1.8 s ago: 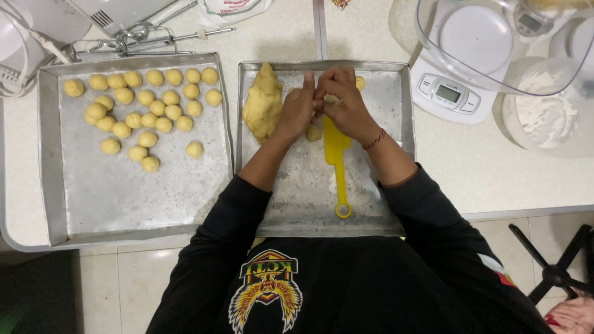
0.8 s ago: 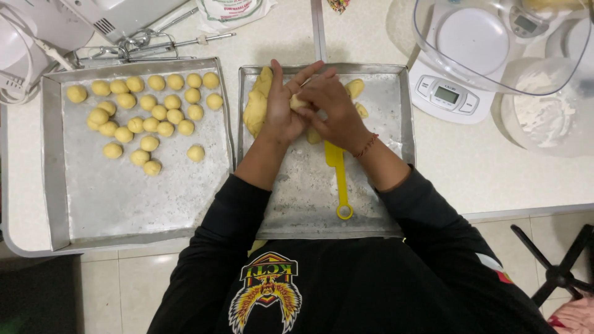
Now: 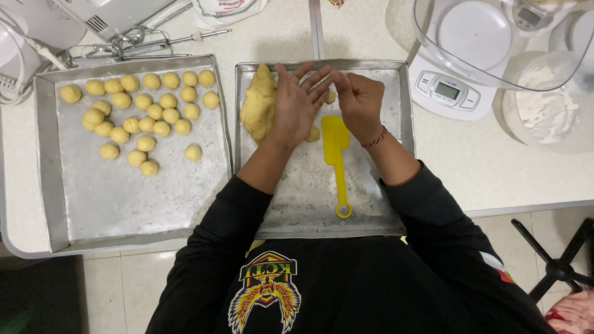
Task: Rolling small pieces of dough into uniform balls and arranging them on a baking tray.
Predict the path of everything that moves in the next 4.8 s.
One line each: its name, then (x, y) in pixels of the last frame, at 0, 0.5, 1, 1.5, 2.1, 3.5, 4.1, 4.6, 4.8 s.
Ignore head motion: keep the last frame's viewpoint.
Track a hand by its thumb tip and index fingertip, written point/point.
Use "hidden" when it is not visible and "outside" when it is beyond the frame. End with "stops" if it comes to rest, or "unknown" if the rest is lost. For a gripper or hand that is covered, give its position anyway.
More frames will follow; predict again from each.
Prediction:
smooth yellow dough ball: (322, 83) (338, 72) (336, 76) (333, 79) (341, 80) hidden hidden hidden hidden
left hand: (275, 65)/(312, 62) (280, 63)/(319, 66) (286, 64)/(321, 69) (286, 64)/(321, 70) (288, 64)/(323, 71) (308, 71)/(314, 95) (290, 62)/(337, 68) (284, 66)/(321, 70) (290, 70)/(324, 75)
right hand: (340, 73)/(339, 104) (348, 59)/(329, 57) (347, 54)/(353, 92) (338, 64)/(322, 72) (356, 54)/(339, 70) (310, 98)/(304, 93) (299, 107)/(294, 73) (334, 75)/(336, 99) (325, 81)/(323, 91)

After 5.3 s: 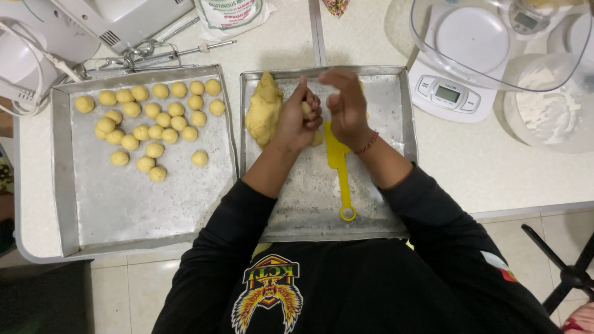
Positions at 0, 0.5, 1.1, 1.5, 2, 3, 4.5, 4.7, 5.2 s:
smooth yellow dough ball: (306, 109) (329, 120) (327, 122) hidden hidden hidden hidden hidden (305, 107)
left hand: (301, 76)/(310, 102) (329, 85)/(344, 77) (303, 87)/(338, 66) (262, 74)/(320, 62) (267, 95)/(300, 62) (273, 65)/(338, 65) (281, 84)/(324, 85) (279, 72)/(323, 76) (271, 69)/(318, 69)
right hand: (333, 100)/(318, 80) (338, 88)/(327, 56) (331, 96)/(324, 54) (299, 118)/(290, 79) (286, 136)/(275, 101) (305, 110)/(300, 68) (284, 139)/(280, 96) (282, 130)/(277, 90) (329, 84)/(292, 55)

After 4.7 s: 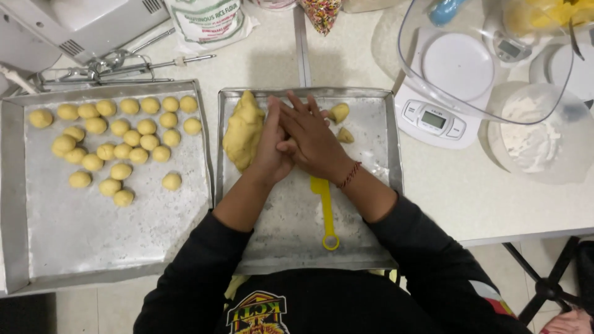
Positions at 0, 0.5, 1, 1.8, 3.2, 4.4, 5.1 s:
left hand: (271, 91)/(318, 96) (263, 87)/(313, 86) (292, 95)/(308, 96) (299, 93)/(319, 84) (260, 122)/(271, 82) (242, 77)/(303, 67) (249, 75)/(302, 72)
right hand: (272, 151)/(268, 107) (326, 109)/(285, 73) (314, 110)/(308, 63) (324, 86)/(300, 58) (282, 128)/(265, 76) (272, 138)/(259, 88) (291, 121)/(269, 74)

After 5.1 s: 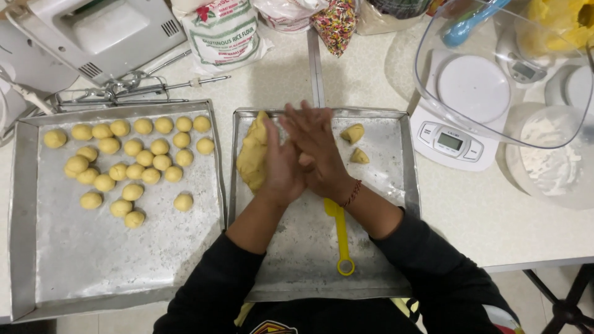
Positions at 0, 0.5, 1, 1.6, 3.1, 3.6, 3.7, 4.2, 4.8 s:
smooth yellow dough ball: hidden (307, 153) (303, 153) (299, 154) (330, 104) (221, 173) (214, 178) (192, 173) (192, 173)
rounded yellow dough piece: hidden hidden hidden (314, 182) (314, 182) (314, 182) (314, 182) (314, 182) (310, 151)
chunky yellow dough piece: (296, 146) (296, 146) (296, 146) (296, 146) (296, 146) (296, 146) (296, 146) (293, 145) (310, 142)
small yellow dough piece: (332, 144) (332, 144) (332, 144) hidden (333, 144) (298, 150) (290, 151) (244, 159) hidden
left hand: (260, 117)/(313, 110) (252, 121)/(319, 108) (258, 117)/(317, 105) (299, 118)/(301, 145) (337, 158)/(340, 165) (334, 171)/(335, 172) (335, 172)/(337, 171) (259, 161)/(259, 149) (312, 147)/(313, 131)
right hand: (304, 168)/(281, 118) (303, 163)/(291, 108) (281, 190)/(265, 138) (335, 144)/(327, 95) (326, 108)/(325, 91) (305, 133)/(296, 111) (306, 130)/(297, 115) (300, 148)/(297, 142) (333, 151)/(331, 147)

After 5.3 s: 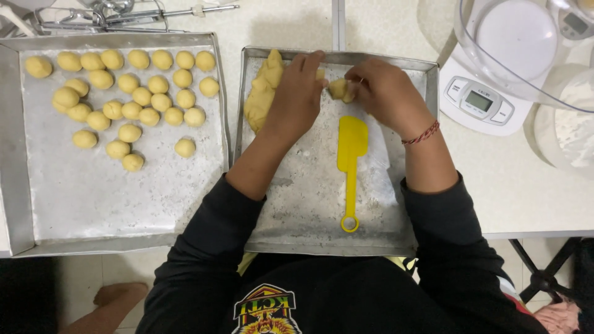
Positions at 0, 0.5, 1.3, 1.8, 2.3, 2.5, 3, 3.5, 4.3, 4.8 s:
rounded yellow dough piece: (320, 74) (320, 70) (373, 47) (504, 52) (514, 21) (417, 41) (344, 94) (329, 84) (342, 94) (352, 94)
left hand: (320, 84)/(325, 57) (328, 70)/(316, 42) (325, 66)/(327, 53) (338, 97)/(336, 72) (336, 112)/(335, 81) (331, 121)/(330, 90) (331, 127)/(329, 113) (318, 59)/(336, 79) (346, 76)/(340, 105) (358, 82)/(332, 106)
right hand: (359, 82)/(349, 77) (329, 97)/(328, 52) (369, 57)/(377, 30) (540, 42)/(541, 22) (490, 29)/(510, 22) (404, 46)/(414, 22) (335, 102)/(342, 79) (325, 92)/(321, 59) (326, 97)/(328, 72) (337, 103)/(345, 88)

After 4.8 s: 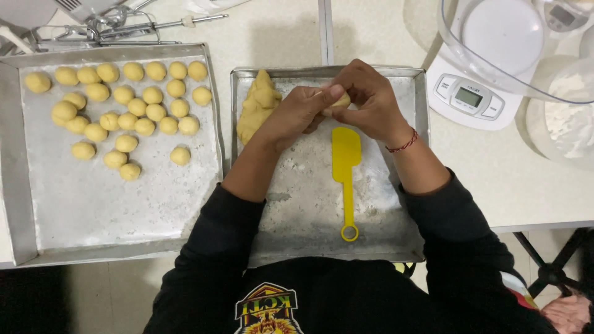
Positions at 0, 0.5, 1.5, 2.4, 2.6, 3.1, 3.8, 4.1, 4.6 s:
rounded yellow dough piece: (339, 98) (347, 97) (368, 56) (349, 66) (344, 73) hidden hidden hidden hidden
left hand: (343, 87)/(320, 111) (344, 85)/(323, 110) (338, 98)/(336, 95) (342, 105)/(326, 97) (305, 64)/(321, 68) (280, 58)/(311, 71) (295, 61)/(305, 102) (276, 51)/(335, 66) (303, 62)/(360, 101)
right hand: (325, 107)/(332, 93) (334, 102)/(335, 91) (362, 52)/(365, 48) (341, 70)/(339, 63) (333, 79)/(333, 66) (297, 106)/(290, 80) (331, 94)/(321, 74) (301, 120)/(293, 85) (353, 85)/(360, 104)

